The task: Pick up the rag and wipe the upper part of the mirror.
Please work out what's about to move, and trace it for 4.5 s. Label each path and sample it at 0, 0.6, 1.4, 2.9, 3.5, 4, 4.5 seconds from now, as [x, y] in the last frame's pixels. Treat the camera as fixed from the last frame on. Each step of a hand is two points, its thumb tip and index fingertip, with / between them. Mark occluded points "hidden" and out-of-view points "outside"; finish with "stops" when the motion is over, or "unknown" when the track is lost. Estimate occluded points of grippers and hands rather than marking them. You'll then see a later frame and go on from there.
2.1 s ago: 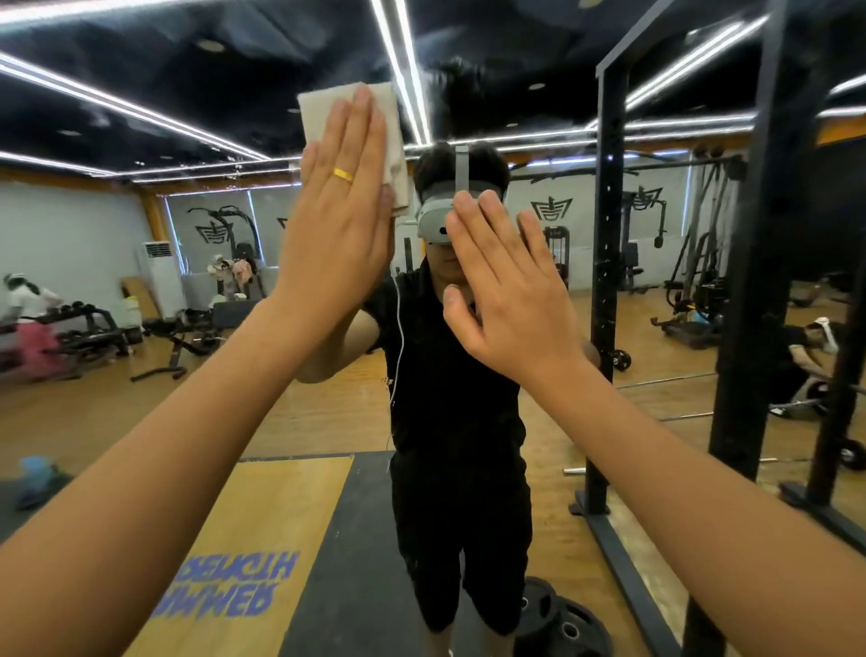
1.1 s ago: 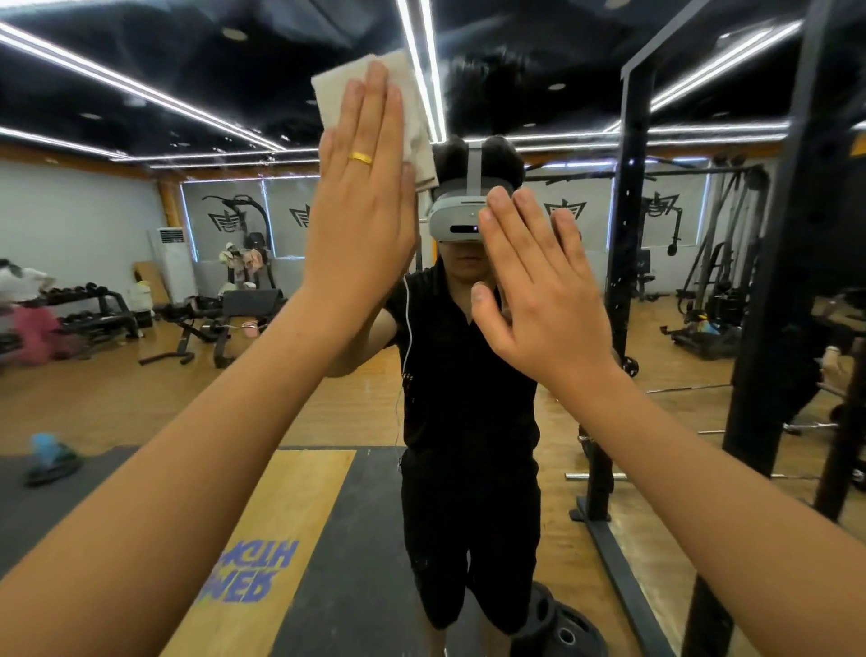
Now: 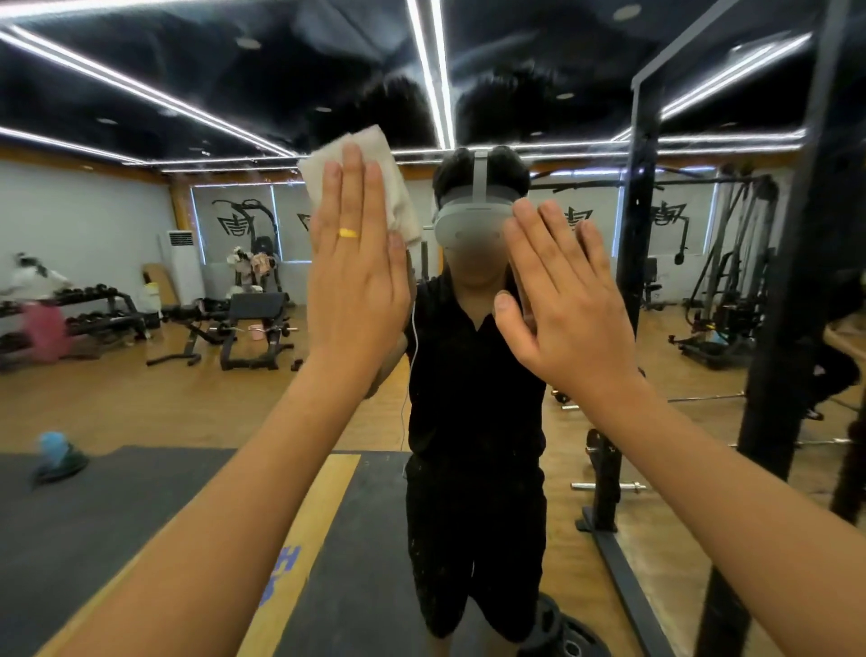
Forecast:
folded white rag: [360, 190] [345, 149] [320, 207] [274, 237] [228, 209] [208, 206] [351, 128]
left hand: [385, 226]/[359, 164] [372, 186]/[348, 117] [343, 237]/[331, 170] [299, 265]/[263, 200] [251, 245]/[226, 177] [232, 239]/[202, 171] [357, 169]/[369, 93]
right hand: [509, 286]/[524, 213] [464, 291]/[470, 214] [445, 304]/[450, 230] [447, 304]/[453, 231] [358, 319]/[352, 252] [360, 321]/[353, 255] [355, 324]/[347, 257]

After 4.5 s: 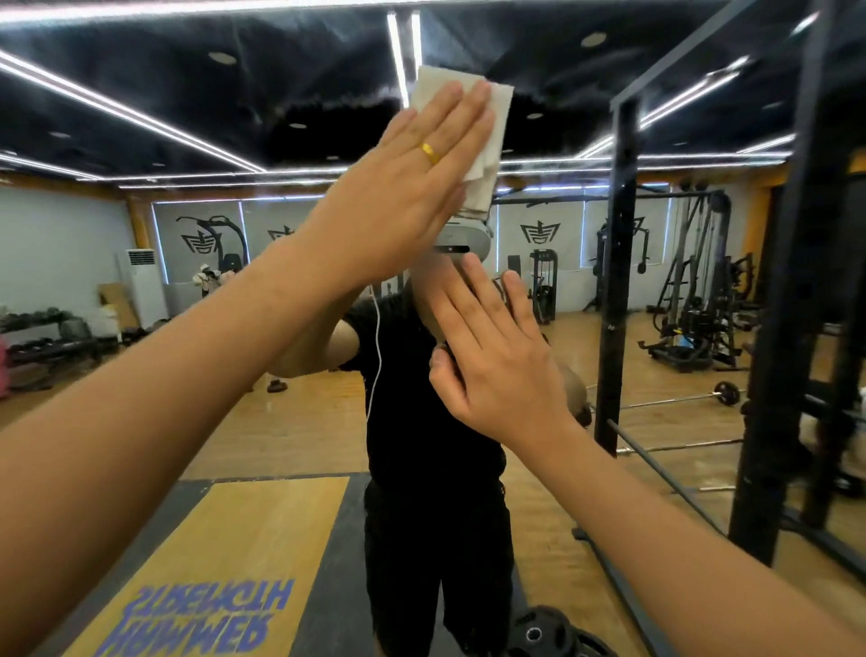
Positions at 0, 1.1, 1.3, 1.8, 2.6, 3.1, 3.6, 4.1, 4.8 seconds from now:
folded white rag: [457, 138] [371, 174] [291, 228] [287, 144] [501, 110] [556, 131] [253, 292] [288, 257] [282, 250]
left hand: [461, 181]/[477, 103] [366, 228]/[382, 146] [303, 264]/[295, 191] [307, 178]/[289, 100] [485, 165]/[522, 78] [516, 181]/[575, 92] [271, 329]/[253, 262] [301, 303]/[293, 229] [178, 360]/[124, 291]
right hand: [444, 340]/[440, 271] [452, 338]/[451, 270] [451, 336]/[450, 267] [430, 340]/[436, 267] [428, 338]/[431, 268] [435, 338]/[440, 293] [402, 326]/[404, 250] [366, 321]/[352, 257] [246, 298]/[265, 213]

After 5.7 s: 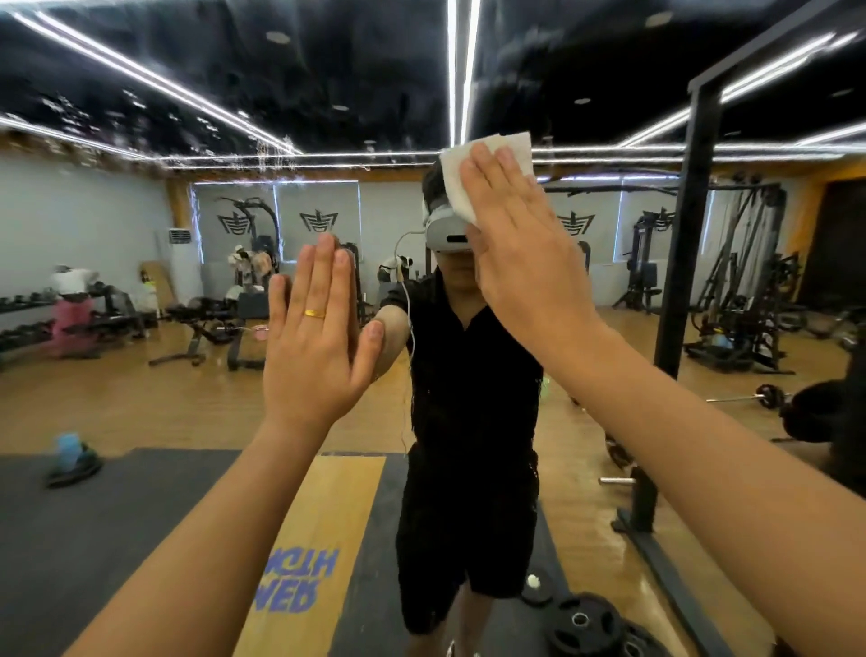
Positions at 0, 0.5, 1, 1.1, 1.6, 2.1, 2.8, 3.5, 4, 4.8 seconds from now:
folded white rag: [490, 182] [411, 125] [435, 117] [439, 120] [437, 162] [518, 157] [563, 164] [494, 239] [550, 184] [485, 120]
right hand: [482, 224]/[482, 157] [399, 174]/[388, 95] [419, 165]/[422, 80] [445, 174]/[428, 92] [441, 221]/[424, 144] [500, 199]/[509, 128] [546, 197]/[563, 132] [510, 281]/[486, 227] [548, 241]/[538, 157] [468, 164]/[473, 89]

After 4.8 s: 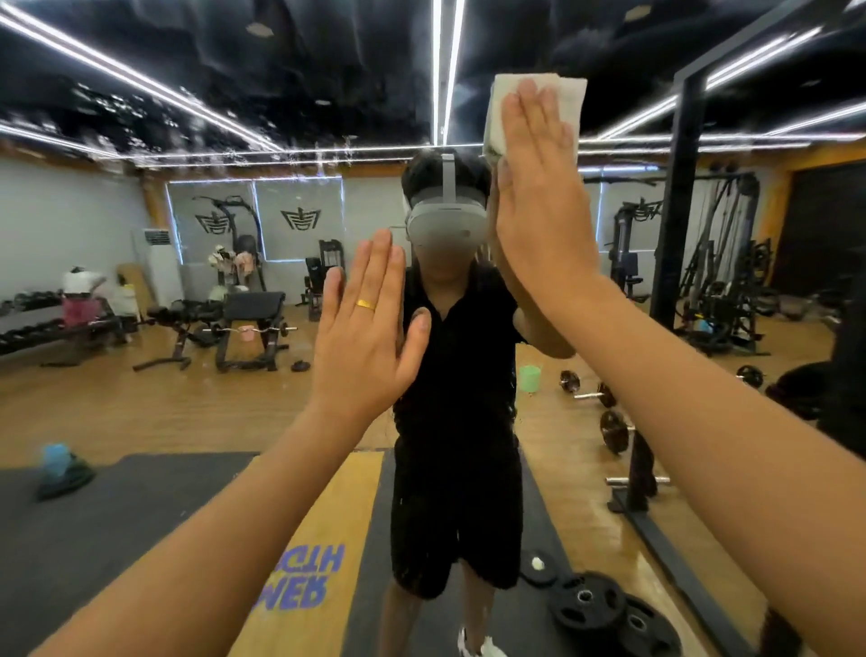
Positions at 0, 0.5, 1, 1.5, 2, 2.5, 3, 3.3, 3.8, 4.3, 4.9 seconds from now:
folded white rag: [536, 122] [401, 146] [471, 139] [558, 126] [398, 197] [393, 203] [380, 142] [402, 134] [391, 159] [374, 153] [358, 160]
left hand: [414, 311]/[385, 244] [340, 332]/[314, 266] [341, 330]/[315, 267] [337, 329]/[310, 265] [339, 329]/[313, 266] [285, 310]/[255, 241] [282, 312]/[254, 245] [285, 309]/[256, 242] [285, 314]/[254, 245] [254, 310]/[227, 241] [213, 315]/[186, 250]
right hand: [518, 164]/[525, 92] [406, 200]/[374, 118] [455, 193]/[445, 116] [544, 172]/[554, 86] [414, 251]/[372, 186] [388, 251]/[369, 188] [366, 186]/[361, 108] [405, 187]/[389, 114] [392, 212]/[383, 140] [381, 207]/[363, 129] [361, 213]/[349, 139]

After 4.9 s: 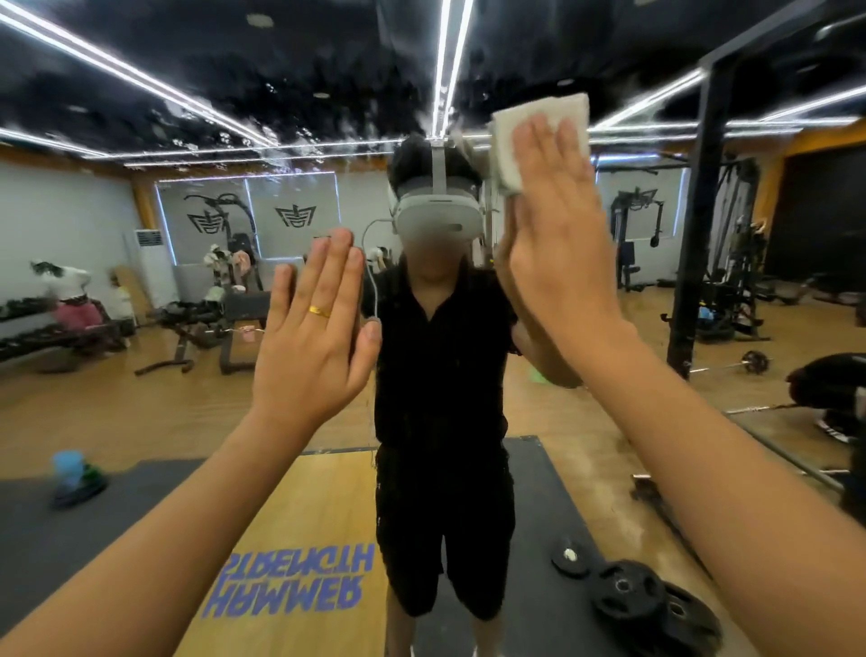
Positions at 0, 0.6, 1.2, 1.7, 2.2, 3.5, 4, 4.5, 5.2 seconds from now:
folded white rag: [541, 144] [502, 129] [441, 128] [621, 122] [570, 108] [289, 105] [258, 108] [442, 175] [280, 119]
left hand: [367, 314]/[343, 246] [369, 315]/[342, 246] [367, 314]/[341, 247] [366, 315]/[340, 247] [369, 315]/[343, 247] [263, 320]/[220, 253] stops
right hand: [533, 201]/[536, 121] [532, 176]/[535, 86] [471, 185]/[474, 93] [616, 172]/[651, 86] [565, 162]/[603, 71] [403, 151]/[418, 70] [395, 152]/[414, 70] [479, 207]/[519, 138] [391, 173]/[399, 85]

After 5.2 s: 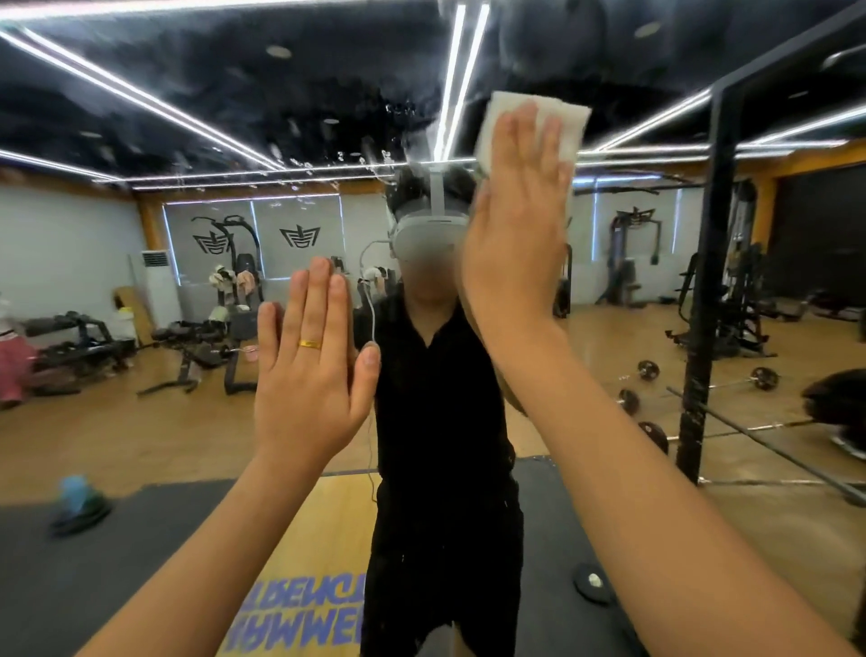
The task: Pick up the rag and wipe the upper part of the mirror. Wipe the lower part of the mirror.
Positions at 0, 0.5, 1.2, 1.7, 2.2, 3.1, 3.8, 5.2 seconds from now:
folded white rag: [533, 140] [453, 151] [430, 116] [549, 116] [393, 199] [434, 342] outside outside
left hand: [364, 340]/[328, 273] [367, 342]/[330, 276] [363, 341]/[326, 276] [368, 340]/[333, 272] [367, 340]/[330, 275] [419, 267]/[410, 204] [372, 514]/[363, 461] outside
right hand: [504, 194]/[526, 110] [447, 211]/[445, 126] [411, 176]/[412, 85] [563, 166]/[599, 69] [406, 252]/[391, 173] [473, 325]/[496, 258] [438, 462]/[430, 422] outside

